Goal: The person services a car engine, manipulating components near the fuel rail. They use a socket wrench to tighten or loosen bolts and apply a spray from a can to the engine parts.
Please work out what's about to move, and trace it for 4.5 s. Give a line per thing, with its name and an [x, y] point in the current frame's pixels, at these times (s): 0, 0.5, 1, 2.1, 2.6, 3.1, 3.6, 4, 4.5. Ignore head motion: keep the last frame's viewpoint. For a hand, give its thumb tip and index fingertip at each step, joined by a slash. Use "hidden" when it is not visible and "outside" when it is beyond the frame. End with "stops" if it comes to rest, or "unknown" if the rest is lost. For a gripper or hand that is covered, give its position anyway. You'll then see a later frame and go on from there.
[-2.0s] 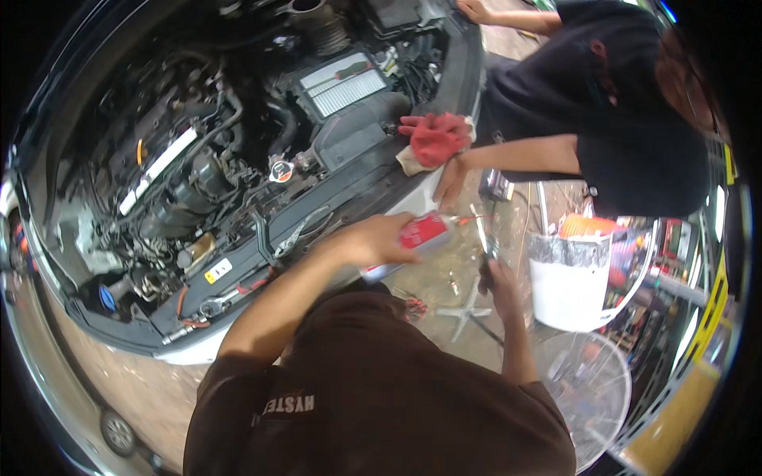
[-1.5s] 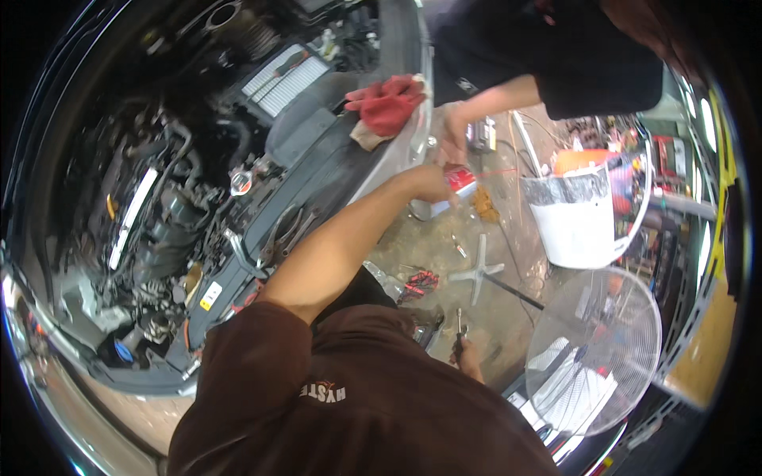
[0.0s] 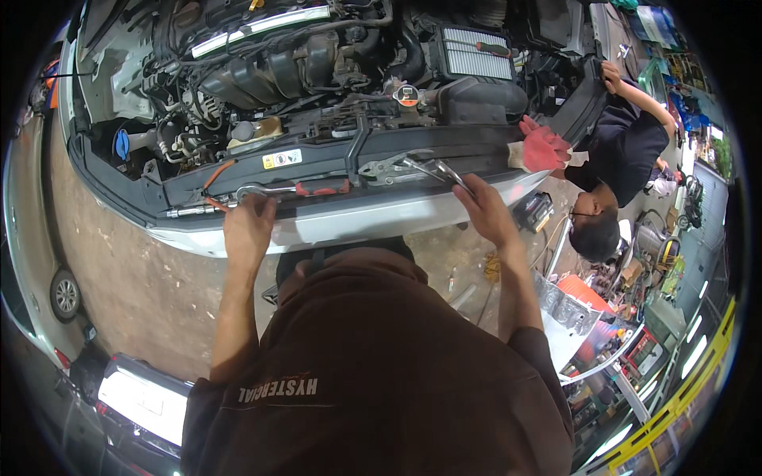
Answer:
black-handled socket driver: [437, 175] [450, 253] [461, 223] [339, 203] [297, 122] [302, 34] [361, 29] [360, 22] [398, 24]
small chrome ratchet wrench: [454, 178] [460, 242] [471, 211] [360, 202] [423, 159] [468, 115] [438, 61] [425, 51] [434, 39]
left hand: [271, 202]/[262, 203] [411, 245]/[400, 246] [277, 209]/[266, 200] [303, 174]/[309, 170] [301, 108]/[318, 124] [297, 29]/[309, 19] [352, 19]/[358, 21] [379, 18]/[376, 14] [392, 16]/[409, 21]
right hand: [454, 187]/[459, 188] [461, 254]/[464, 253] [471, 223]/[478, 232] [358, 212]/[362, 211] [420, 174]/[413, 168] [455, 108]/[453, 103] [448, 49]/[435, 64] [436, 39]/[417, 48] [409, 28]/[413, 25]

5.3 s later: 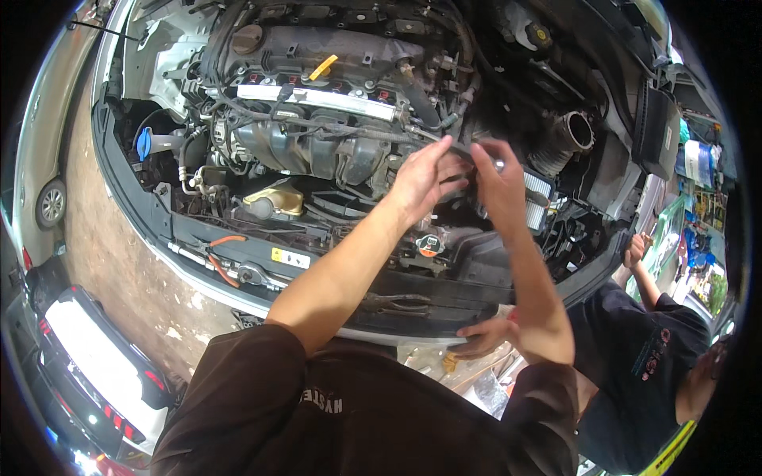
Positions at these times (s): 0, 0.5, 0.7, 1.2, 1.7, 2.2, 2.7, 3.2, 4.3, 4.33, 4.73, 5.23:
black-handled socket driver: [455, 148] [453, 154] [453, 147] [457, 153] [468, 156] [462, 133] [459, 128] [463, 130] [456, 126] [458, 126] stops
small chrome ratchet wrench: [498, 168] [490, 183] [496, 171] [504, 175] [513, 192] [511, 151] [508, 149] [512, 143] [506, 150] stops
left hand: [444, 138]/[461, 147] [443, 141]/[454, 153] [448, 137]/[457, 150] [465, 139]/[463, 163] [477, 143]/[480, 164] [458, 120]/[470, 131] [469, 113]/[471, 136] [463, 117]/[464, 133] [465, 112]/[470, 140] [465, 111]/[469, 140] [463, 114]/[466, 141] [468, 119]/[472, 135]
right hand: [472, 156]/[470, 150] [462, 167]/[471, 149] [465, 166]/[470, 145] [488, 144]/[486, 161] [474, 166]/[485, 167] [481, 151]/[494, 126] [483, 151]/[493, 127] [503, 159]/[492, 118] [492, 127]/[484, 168] [491, 128]/[483, 168] [472, 155]/[502, 148] [492, 128]/[503, 155]

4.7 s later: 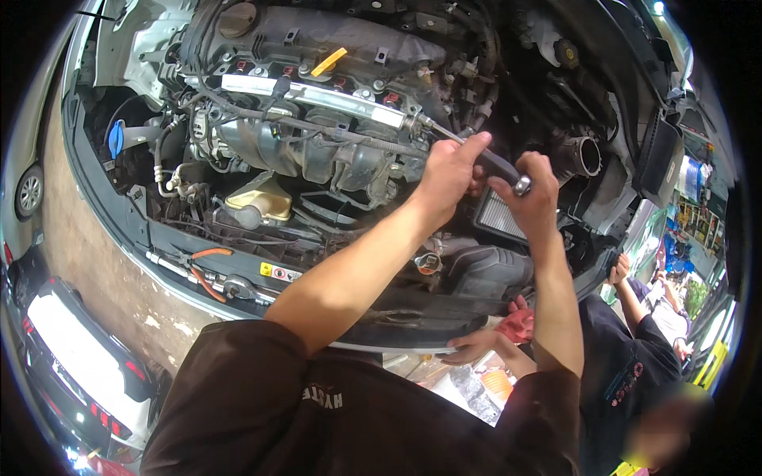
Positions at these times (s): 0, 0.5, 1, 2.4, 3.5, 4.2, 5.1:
black-handled socket driver: [476, 150] [480, 144] [482, 142] [465, 176] [424, 159] [451, 174] [474, 157]
small chrome ratchet wrench: [524, 184] [525, 185] [523, 184] [513, 207] [483, 192] [514, 209] [527, 182]
left hand: [484, 133]/[484, 162] [488, 136]/[488, 154] [488, 134]/[485, 150] [479, 163]/[471, 195] [450, 148]/[455, 163] [469, 164]/[473, 184] [486, 143]/[476, 171]
right hand: [487, 177]/[520, 174] [513, 152]/[519, 180] [517, 150]/[516, 176] [489, 186]/[508, 199] [469, 170]/[482, 192] [489, 184]/[501, 202] [497, 161]/[522, 173]

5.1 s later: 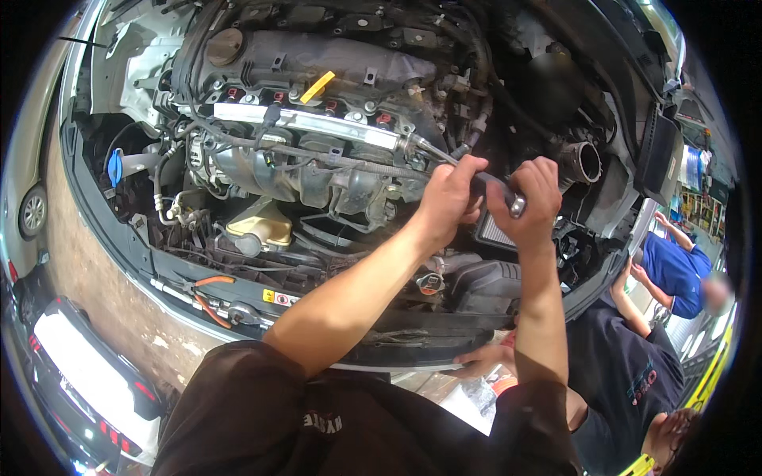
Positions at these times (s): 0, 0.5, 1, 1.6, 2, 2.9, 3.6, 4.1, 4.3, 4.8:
black-handled socket driver: [469, 173] [473, 165] [443, 203] [422, 334] [422, 334] [422, 334] hidden hidden hidden hidden
small chrome ratchet wrench: [518, 205] [513, 198] [524, 255] [388, 350] [388, 350] [388, 350] [388, 350] hidden hidden hidden
left hand: [479, 161]/[470, 191] [476, 155]/[470, 180] [484, 192]/[475, 221] [203, 303]/[216, 307] [178, 304]/[183, 304] [162, 288]/[162, 280] [220, 292]/[221, 294] [214, 235]/[212, 228] [242, 150]/[234, 140] [277, 189]/[281, 169]
right hand: [490, 179]/[517, 189] [502, 160]/[502, 186] [495, 218]/[510, 228] [452, 336]/[452, 355] [439, 321]/[447, 326] [439, 349]/[457, 342] [449, 323]/[459, 315] [434, 210]/[438, 203] [387, 206]/[392, 199] [393, 146]/[399, 142]

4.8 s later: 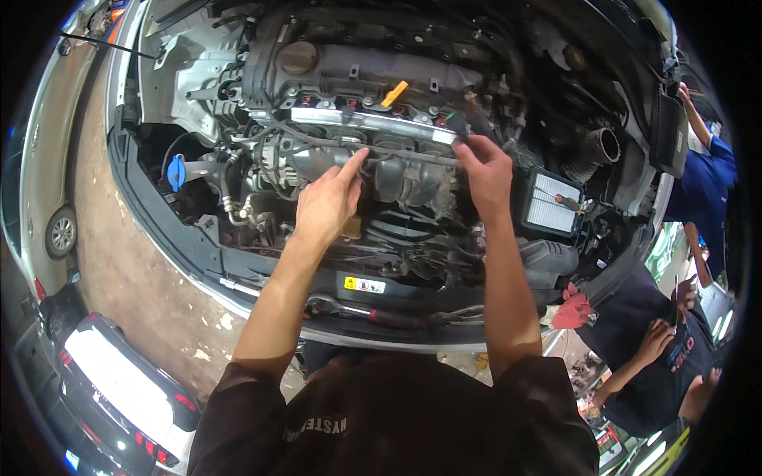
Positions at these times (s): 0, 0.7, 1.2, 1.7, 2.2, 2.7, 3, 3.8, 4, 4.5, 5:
silver fuel rail: [375, 123] [375, 123] [375, 123] [375, 123] [375, 123] [375, 123] [375, 123] [375, 123] [375, 123] [360, 120] [357, 120]
left hand: [357, 184]/[359, 166] [330, 180]/[323, 162] [287, 158]/[281, 140] [291, 140]/[296, 127] [291, 135]/[293, 122] [243, 137]/[244, 125] [278, 166]/[273, 153] [297, 165]/[293, 154] [281, 127]/[280, 112] [294, 140]/[300, 128] [287, 143]/[303, 123]
right hand: [457, 143]/[459, 140] [439, 153]/[451, 139] [407, 168]/[410, 150] [412, 155]/[415, 143] [410, 149]/[413, 137] [410, 148]/[414, 138] [412, 147]/[415, 136] [417, 139]/[419, 128] [415, 140]/[416, 128] [417, 146]/[416, 134] [416, 154]/[416, 145]

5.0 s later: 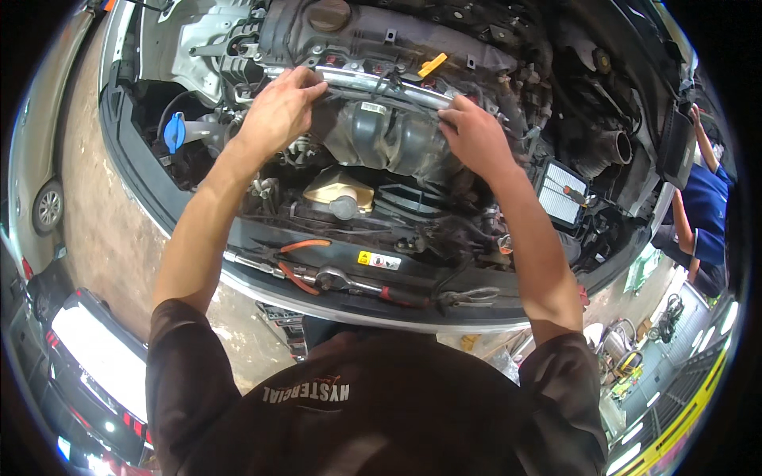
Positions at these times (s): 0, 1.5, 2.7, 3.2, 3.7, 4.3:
silver fuel rail: [383, 87] [398, 88] [409, 92] [384, 91] [408, 92] [414, 91]
left hand: [305, 103]/[325, 84] [328, 58]/[318, 54] [320, 53]/[307, 54] [322, 51]/[307, 52] [316, 48]/[297, 46] [321, 51]/[300, 48]
right hand: [442, 129]/[442, 120] [438, 99]/[442, 93] [443, 101]/[441, 94] unknown

